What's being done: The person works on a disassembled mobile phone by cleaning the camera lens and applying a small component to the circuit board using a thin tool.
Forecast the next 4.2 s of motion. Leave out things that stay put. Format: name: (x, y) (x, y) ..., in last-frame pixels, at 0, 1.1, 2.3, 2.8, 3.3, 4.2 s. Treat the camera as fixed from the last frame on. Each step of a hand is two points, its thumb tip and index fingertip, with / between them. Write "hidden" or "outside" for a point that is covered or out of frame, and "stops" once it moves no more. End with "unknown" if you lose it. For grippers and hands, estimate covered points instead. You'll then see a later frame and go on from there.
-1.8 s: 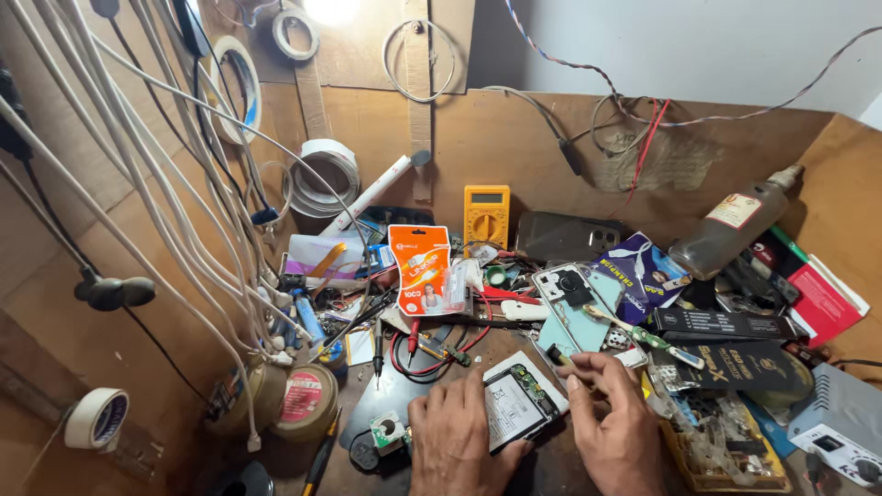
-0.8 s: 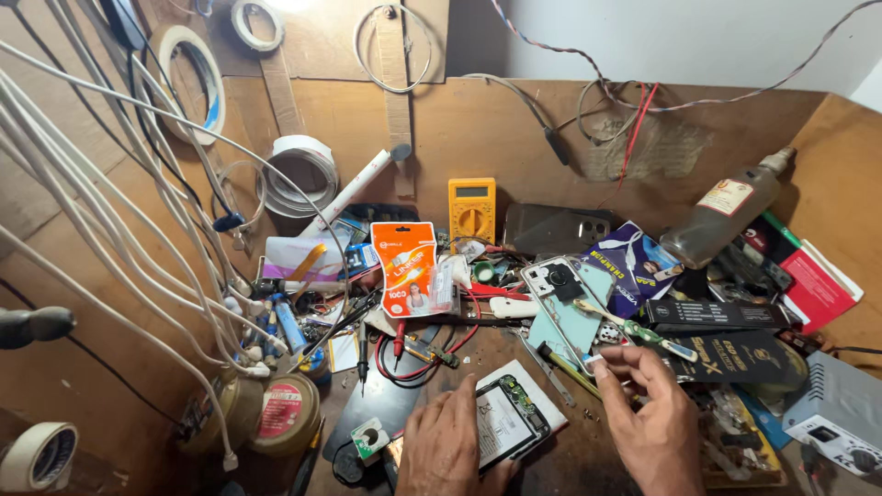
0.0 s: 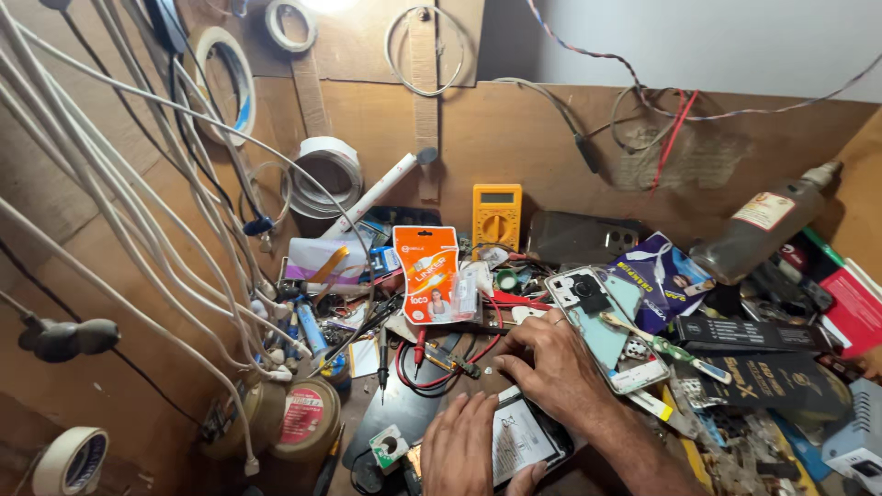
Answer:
left hand: (537, 462)/(486, 396) (538, 389)/(537, 366) (537, 404)/(535, 384) (543, 378)/(549, 369) (542, 368)/(534, 357) (529, 343)/(506, 332)
right hand: (501, 364)/(510, 356) (608, 356)/(609, 364) (596, 428)/(596, 414) (563, 381)/(572, 381) (555, 367)/(557, 361) (602, 361)/(602, 355)

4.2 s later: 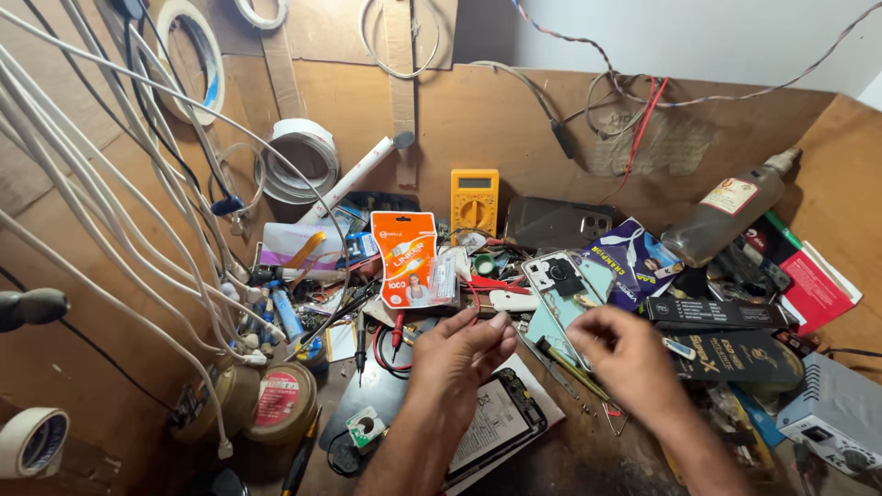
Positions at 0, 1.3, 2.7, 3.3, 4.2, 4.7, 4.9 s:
thin yellow-green screwdriver with black cap: (573, 368) (563, 321) (554, 335) (571, 335) (586, 341) (561, 359) (560, 360)
left hand: (500, 319)/(479, 310) (489, 329)/(476, 325) (491, 332)/(472, 328) (498, 335)/(490, 335) (473, 332)/(488, 339) (513, 443)/(461, 356) (516, 450)/(465, 359)
right hand: (570, 336)/(571, 331) (565, 325)/(585, 295) (548, 335)/(582, 311) (564, 327)/(585, 309) (589, 327)/(606, 312) (563, 347)/(581, 329) (562, 349)/(581, 331)

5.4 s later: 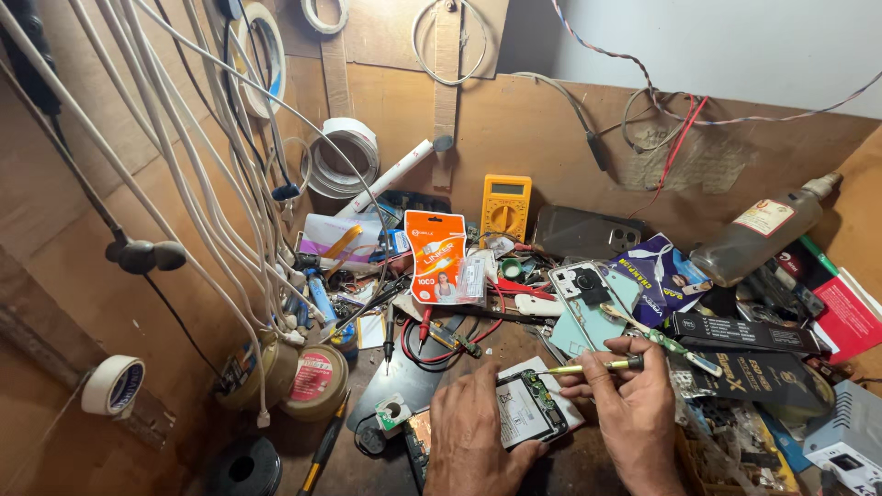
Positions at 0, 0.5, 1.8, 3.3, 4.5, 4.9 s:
left hand: (539, 451)/(487, 354) (537, 451)/(486, 356) (543, 453)/(515, 387) (568, 460)/(546, 406) (551, 442)/(545, 404) (559, 446)/(548, 402)
right hand: (588, 358)/(606, 343) (586, 357)/(604, 344) (577, 355)/(597, 340) (572, 361)/(586, 339) stops

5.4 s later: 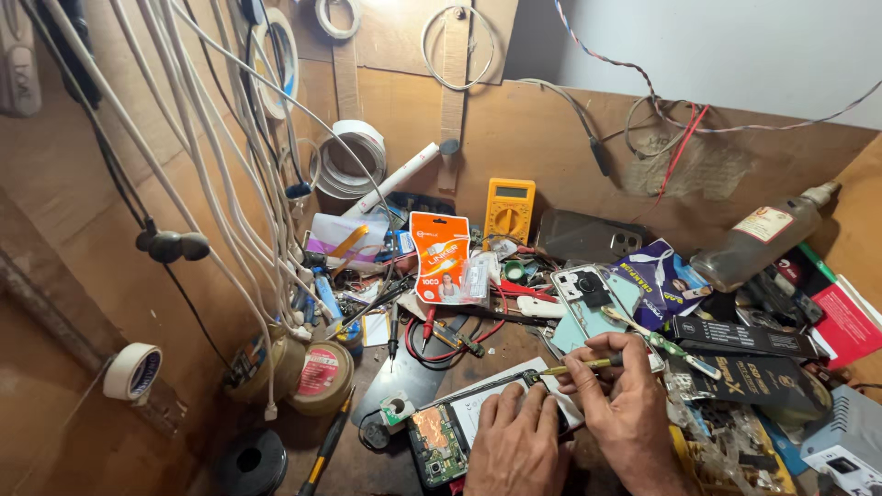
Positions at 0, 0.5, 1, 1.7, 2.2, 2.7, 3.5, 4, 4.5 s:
thin yellow-green screwdriver with black cap: (579, 366) (583, 364) (603, 358) (605, 358) (607, 357) (601, 344) (590, 351) (594, 349) (605, 351)
left hand: (561, 442)/(548, 393) (557, 441)/(544, 394) (534, 381)/(527, 356) (541, 365)/(535, 340) (519, 326)/(527, 348) (510, 326)/(525, 343) (519, 330)/(529, 357) (528, 333)/(534, 359) (535, 335)/(539, 359)
right hand: (571, 362)/(590, 344) (577, 362)/(596, 342) (602, 349)/(623, 332) (604, 349)/(623, 331) (605, 348)/(626, 332) (595, 342)/(620, 327) (582, 350)/(609, 330) (581, 348)/(604, 328) (590, 347)/(621, 329)

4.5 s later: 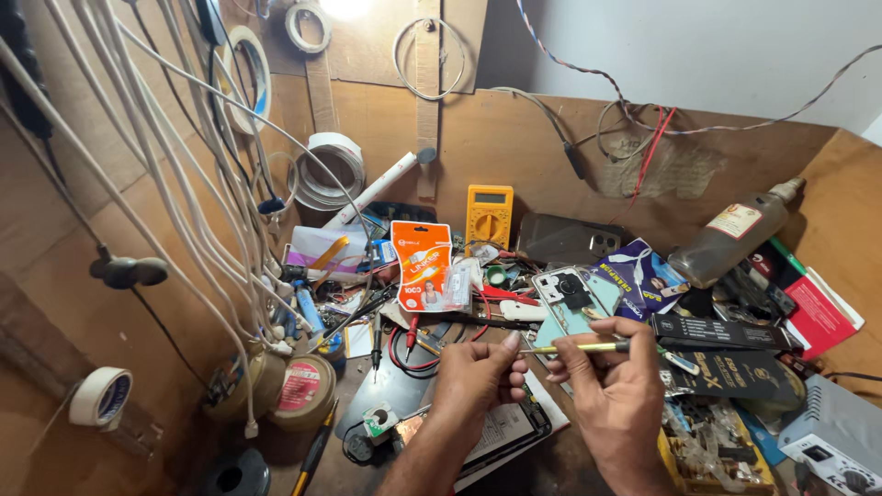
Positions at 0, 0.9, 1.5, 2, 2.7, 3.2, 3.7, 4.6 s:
thin yellow-green screwdriver with black cap: (579, 349) (586, 358) (593, 359) (571, 361) (565, 363) (559, 363) (542, 352) (534, 342)
left hand: (514, 336)/(519, 360) (495, 328)/(523, 357) (546, 437)/(532, 403) (564, 464)/(535, 405) (559, 459)/(534, 406) stops
right hand: (565, 345)/(594, 326) (585, 349)/(605, 342) (586, 349)/(611, 336) (562, 356)/(586, 336) (555, 358)/(577, 338) (549, 359)/(572, 338) (532, 358)/(545, 333) (515, 347)/(537, 320)

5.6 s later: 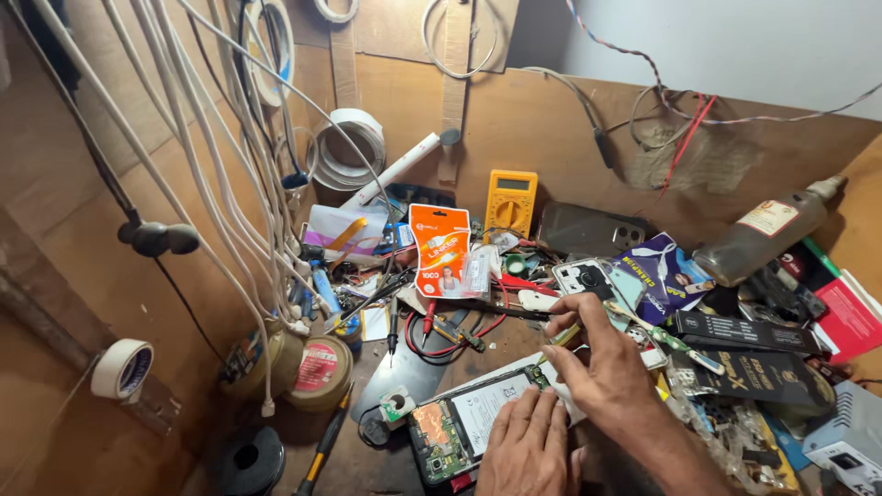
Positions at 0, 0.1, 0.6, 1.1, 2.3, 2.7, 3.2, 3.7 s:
thin yellow-green screwdriver with black cap: (565, 338) (560, 336) (563, 336) (565, 336) (560, 334) (564, 337) (606, 333) (605, 366)
left hand: (576, 454)/(551, 400) (576, 454)/(551, 400) (577, 453)/(552, 401) (581, 453)/(556, 401) (577, 452)/(553, 401) (577, 453)/(553, 401) (578, 455)/(556, 405) (528, 446)/(495, 353)
right hand: (540, 348)/(555, 313) (542, 347)/(559, 316) (540, 347)/(553, 312) (543, 344)/(568, 309) (539, 341)/(563, 307) (543, 341)/(569, 311) (590, 332)/(610, 311) (605, 370)/(618, 363)

